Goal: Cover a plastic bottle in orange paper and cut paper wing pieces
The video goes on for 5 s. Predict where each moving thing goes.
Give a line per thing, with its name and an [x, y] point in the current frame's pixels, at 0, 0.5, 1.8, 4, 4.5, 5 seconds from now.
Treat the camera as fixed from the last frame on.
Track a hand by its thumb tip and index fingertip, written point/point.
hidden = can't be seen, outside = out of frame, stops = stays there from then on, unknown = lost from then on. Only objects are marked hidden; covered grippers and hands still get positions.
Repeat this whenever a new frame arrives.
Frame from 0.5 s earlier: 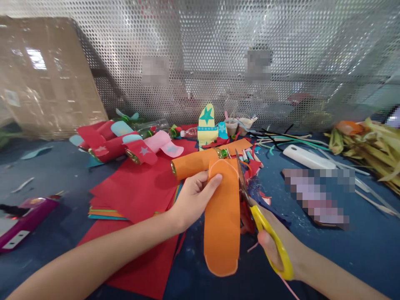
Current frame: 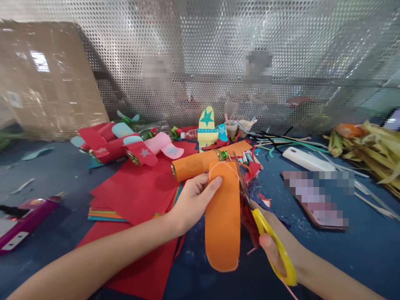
orange paper wing piece: [223, 215] [214, 212] [205, 205] [203, 203] [199, 203] [195, 200]
left hand: [229, 179]/[226, 189] [223, 175]/[217, 186] [218, 173]/[215, 182] [222, 182]/[222, 193] [220, 180]/[214, 194] [214, 183]/[199, 193]

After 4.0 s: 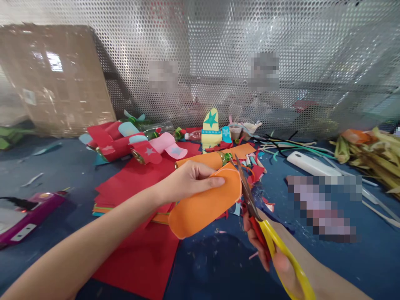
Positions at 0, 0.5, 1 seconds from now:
orange paper wing piece: [206, 204] [203, 203] [199, 200]
left hand: [226, 183]/[225, 195] [224, 181]/[217, 195] [218, 184]/[203, 194]

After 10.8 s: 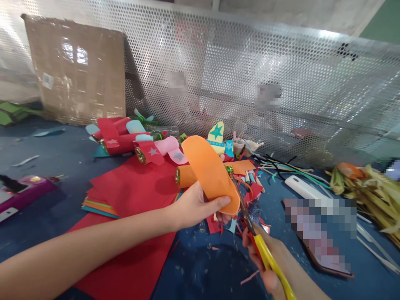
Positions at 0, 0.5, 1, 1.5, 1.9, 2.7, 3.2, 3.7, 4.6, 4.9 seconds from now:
orange paper wing piece: [211, 174] [212, 175] [228, 210] [229, 229] [228, 224] [227, 230] [234, 216] [238, 223] [243, 232] [241, 225]
scissors with yellow and red handles: [256, 238] [254, 235] [270, 197] [265, 191] [266, 198] stops
left hand: [235, 199]/[231, 204] [235, 200]/[231, 207] [237, 255]/[239, 239] [239, 225]/[243, 243] [234, 221]/[241, 232] [235, 225]/[240, 225] [228, 205]/[245, 216] [238, 224]/[245, 231] [245, 244]/[247, 250] [245, 237]/[247, 244]
right hand: [262, 275]/[244, 253] [259, 254]/[250, 258] [268, 206]/[273, 201] [270, 197]/[268, 192] [271, 204]/[269, 199] [239, 236]/[235, 236] [241, 223]/[246, 238] [247, 220]/[252, 220] [254, 215]/[256, 223] [251, 217]/[250, 220]

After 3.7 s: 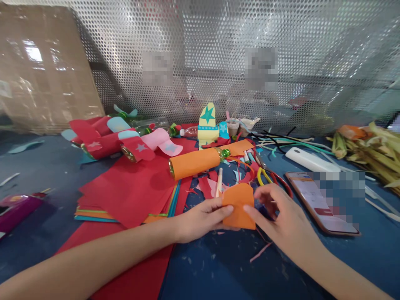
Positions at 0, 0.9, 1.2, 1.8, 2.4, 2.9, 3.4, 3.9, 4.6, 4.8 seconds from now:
orange paper wing piece: [239, 207] [246, 214] [242, 207] [237, 197] [236, 197] [235, 189] [236, 183] [236, 183] [239, 178] [234, 183]
left hand: [238, 209]/[247, 213] [248, 227]/[252, 231] [247, 221]/[250, 226] [244, 216]/[246, 213] [245, 227]/[245, 215] [245, 215]/[243, 205] [239, 208]/[233, 198] [239, 209]/[235, 208] [235, 204]/[234, 207] [240, 213]/[239, 208]
right hand: [248, 201]/[254, 201] [255, 196]/[258, 203] [252, 199]/[252, 201] [242, 215]/[239, 212] [243, 217]/[246, 225] [244, 212]/[250, 224] [246, 204]/[252, 214] [245, 203]/[252, 213] [247, 200]/[254, 209] [243, 205]/[250, 214]

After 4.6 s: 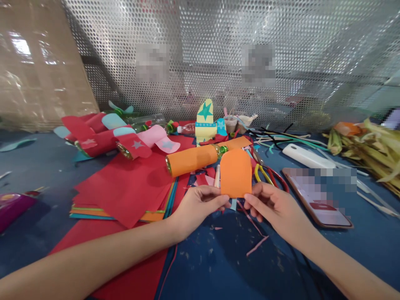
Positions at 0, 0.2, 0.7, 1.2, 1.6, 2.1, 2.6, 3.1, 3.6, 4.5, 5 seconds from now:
orange paper wing piece: [236, 174] [231, 179] [231, 182] [235, 194] [236, 190] [236, 189] [236, 175] [233, 177] [234, 185] [235, 215] [229, 202]
left hand: [232, 199]/[231, 203] [237, 208]/[236, 204] [238, 210]/[239, 204] [235, 215]/[233, 217] [237, 211]/[236, 219] [240, 216]/[237, 215] [233, 200]/[224, 206] [218, 181]/[232, 194] [230, 199]/[236, 196] [236, 211]/[232, 194] [230, 199]/[229, 191]
right hand: [243, 196]/[250, 205] [240, 201]/[247, 209] [241, 208]/[246, 214] [243, 199]/[242, 200] [242, 199]/[242, 203] [237, 212]/[234, 213] [242, 197]/[246, 207] [242, 195]/[243, 205] [242, 199]/[239, 200] [254, 199]/[239, 208] [245, 203]/[240, 188]

